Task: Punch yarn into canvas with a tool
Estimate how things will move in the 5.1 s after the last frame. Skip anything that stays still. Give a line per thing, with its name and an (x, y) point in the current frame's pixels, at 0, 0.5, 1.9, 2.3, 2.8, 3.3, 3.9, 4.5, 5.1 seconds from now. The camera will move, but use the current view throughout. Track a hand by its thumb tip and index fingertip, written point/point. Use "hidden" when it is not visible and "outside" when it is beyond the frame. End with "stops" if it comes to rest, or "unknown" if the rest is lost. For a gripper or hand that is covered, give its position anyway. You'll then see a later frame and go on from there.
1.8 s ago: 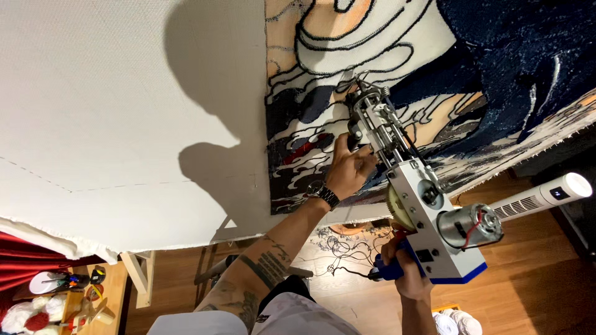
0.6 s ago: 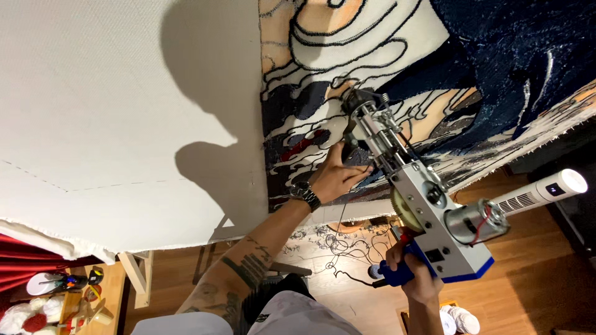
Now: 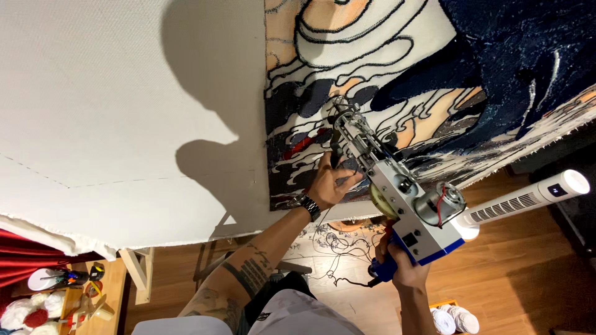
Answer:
silver and blue tufting gun: (395, 189) (391, 187) (370, 161) (370, 163) (376, 171) (377, 160) (388, 168) (394, 186) (410, 192)
left hand: (357, 177)/(358, 176) (353, 179)/(352, 183) (338, 140)/(324, 124) (346, 150)/(340, 143) (348, 149)/(344, 146) (350, 136)/(345, 128) (349, 139)/(332, 121) (356, 155)/(351, 148) (367, 167)/(368, 160)
right hand: (391, 243)/(389, 222) (387, 239)/(389, 218) (363, 206)/(362, 199) (359, 209)/(357, 200) (369, 216)/(371, 203) (361, 205)/(360, 214) (374, 217)/(378, 199) (384, 242)/(383, 219) (396, 249)/(395, 226)

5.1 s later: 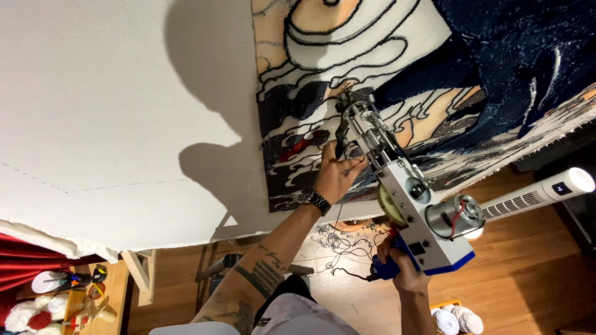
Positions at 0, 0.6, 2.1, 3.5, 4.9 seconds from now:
silver and blue tufting gun: (406, 191) (390, 187) (374, 163) (390, 179) (386, 171)
left hand: (363, 165)/(365, 159) (357, 176)/(355, 170) (348, 151)/(342, 143) (349, 159)/(348, 156) (348, 151)/(344, 148)
right hand: (392, 248)/(391, 225) (385, 244)/(383, 222) (368, 210)/(367, 198) (391, 237)/(385, 216) (388, 226)/(380, 204)

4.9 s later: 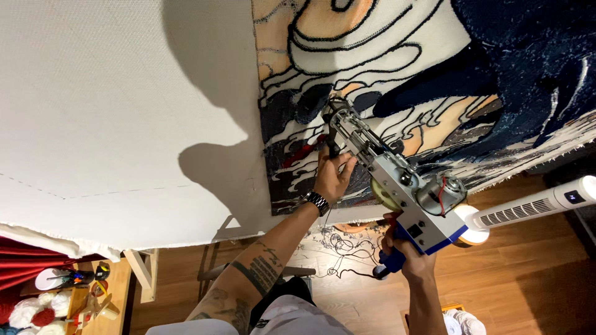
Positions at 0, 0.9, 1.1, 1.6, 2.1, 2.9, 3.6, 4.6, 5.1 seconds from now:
silver and blue tufting gun: (393, 181) (384, 171) (386, 172) (378, 172) (380, 175) (392, 202) (390, 200) (377, 179) (380, 172)
left hand: (354, 159)/(350, 155) (349, 150)/(340, 138) (350, 151)/(345, 143) (345, 147)/(340, 141) (347, 150)/(343, 145) (353, 171)/(349, 164) (352, 169)/(349, 164) (349, 156)/(342, 146) (348, 148)/(341, 141)
right hand: (394, 241)/(387, 217) (381, 228)/(377, 219) (383, 226)/(382, 211) (376, 228)/(377, 208) (377, 235)/(376, 214) (387, 265)/(390, 240) (386, 264)/(390, 234) (370, 243)/(371, 217) (367, 232)/(377, 212)

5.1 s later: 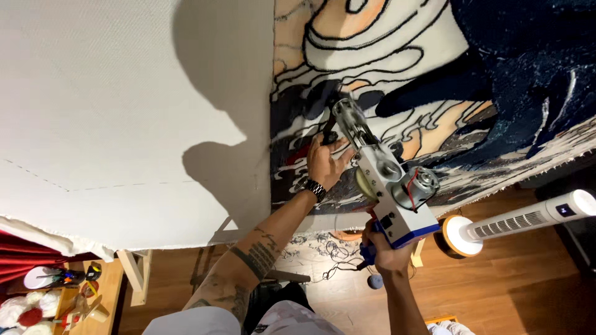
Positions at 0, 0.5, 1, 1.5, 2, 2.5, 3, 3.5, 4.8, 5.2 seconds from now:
silver and blue tufting gun: (381, 173) (387, 169) (399, 182) (414, 201) (399, 199) (392, 190) (383, 177) (390, 170) (408, 208) (411, 209)
left hand: (350, 150)/(344, 144) (343, 140)/(334, 122) (344, 145)/(332, 137) (373, 171)/(370, 164) (362, 175)/(359, 175) (360, 172)/(356, 168) (356, 159)/(350, 154) (354, 142)/(345, 121) (367, 174)/(362, 161) (372, 181)/(370, 185)
right hand: (368, 229)/(378, 210) (375, 229)/(378, 208) (389, 247)/(390, 219) (400, 267)/(405, 235) (395, 265)/(396, 232) (389, 255)/(386, 224) (379, 238)/(379, 211) (383, 234)/(385, 207) (400, 272)/(399, 247) (404, 274)/(403, 251)

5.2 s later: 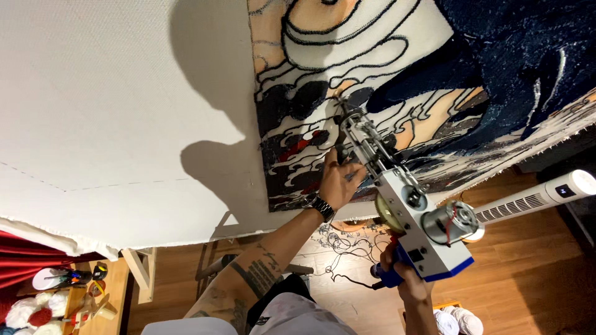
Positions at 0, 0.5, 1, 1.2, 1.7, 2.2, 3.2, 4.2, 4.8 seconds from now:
silver and blue tufting gun: (403, 197) (391, 190) (382, 173) (377, 165) (382, 162) (390, 165) (404, 188) (400, 193) (392, 187)
left hand: (365, 171)/(363, 175) (357, 172)/(357, 168) (355, 162)/(346, 156) (342, 141)/(323, 132) (343, 134)/(328, 125) (348, 136)/(328, 125) (362, 161)/(350, 138) (360, 172)/(359, 170) (356, 174)/(355, 174)
right hand: (397, 263)/(396, 240) (390, 254)/(394, 225) (381, 236)/(375, 208) (375, 226)/(375, 200) (379, 225)/(380, 200) (383, 229)/(384, 204) (394, 255)/(392, 229) (393, 260)/(390, 227) (389, 254)/(386, 224)

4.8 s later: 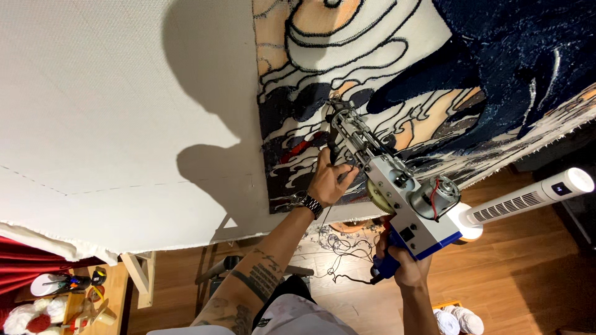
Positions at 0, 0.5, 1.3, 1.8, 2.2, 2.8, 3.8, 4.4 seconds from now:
silver and blue tufting gun: (391, 183) (383, 173) (372, 159) (375, 156) (375, 162) (369, 164) (389, 193) (380, 177)
left hand: (356, 171)/(354, 171) (356, 163)/(351, 162) (345, 151)/(341, 134) (349, 150)/(343, 130) (348, 147)/(338, 135) (343, 144)/(336, 138) (353, 162)/(349, 158) (349, 152)/(343, 149)
right hand: (390, 249)/(386, 219) (384, 236)/(380, 209) (367, 212)/(366, 199) (370, 213)/(369, 199) (363, 208)/(363, 206) (359, 216)/(363, 200) (378, 248)/(374, 223) (371, 232)/(376, 211)

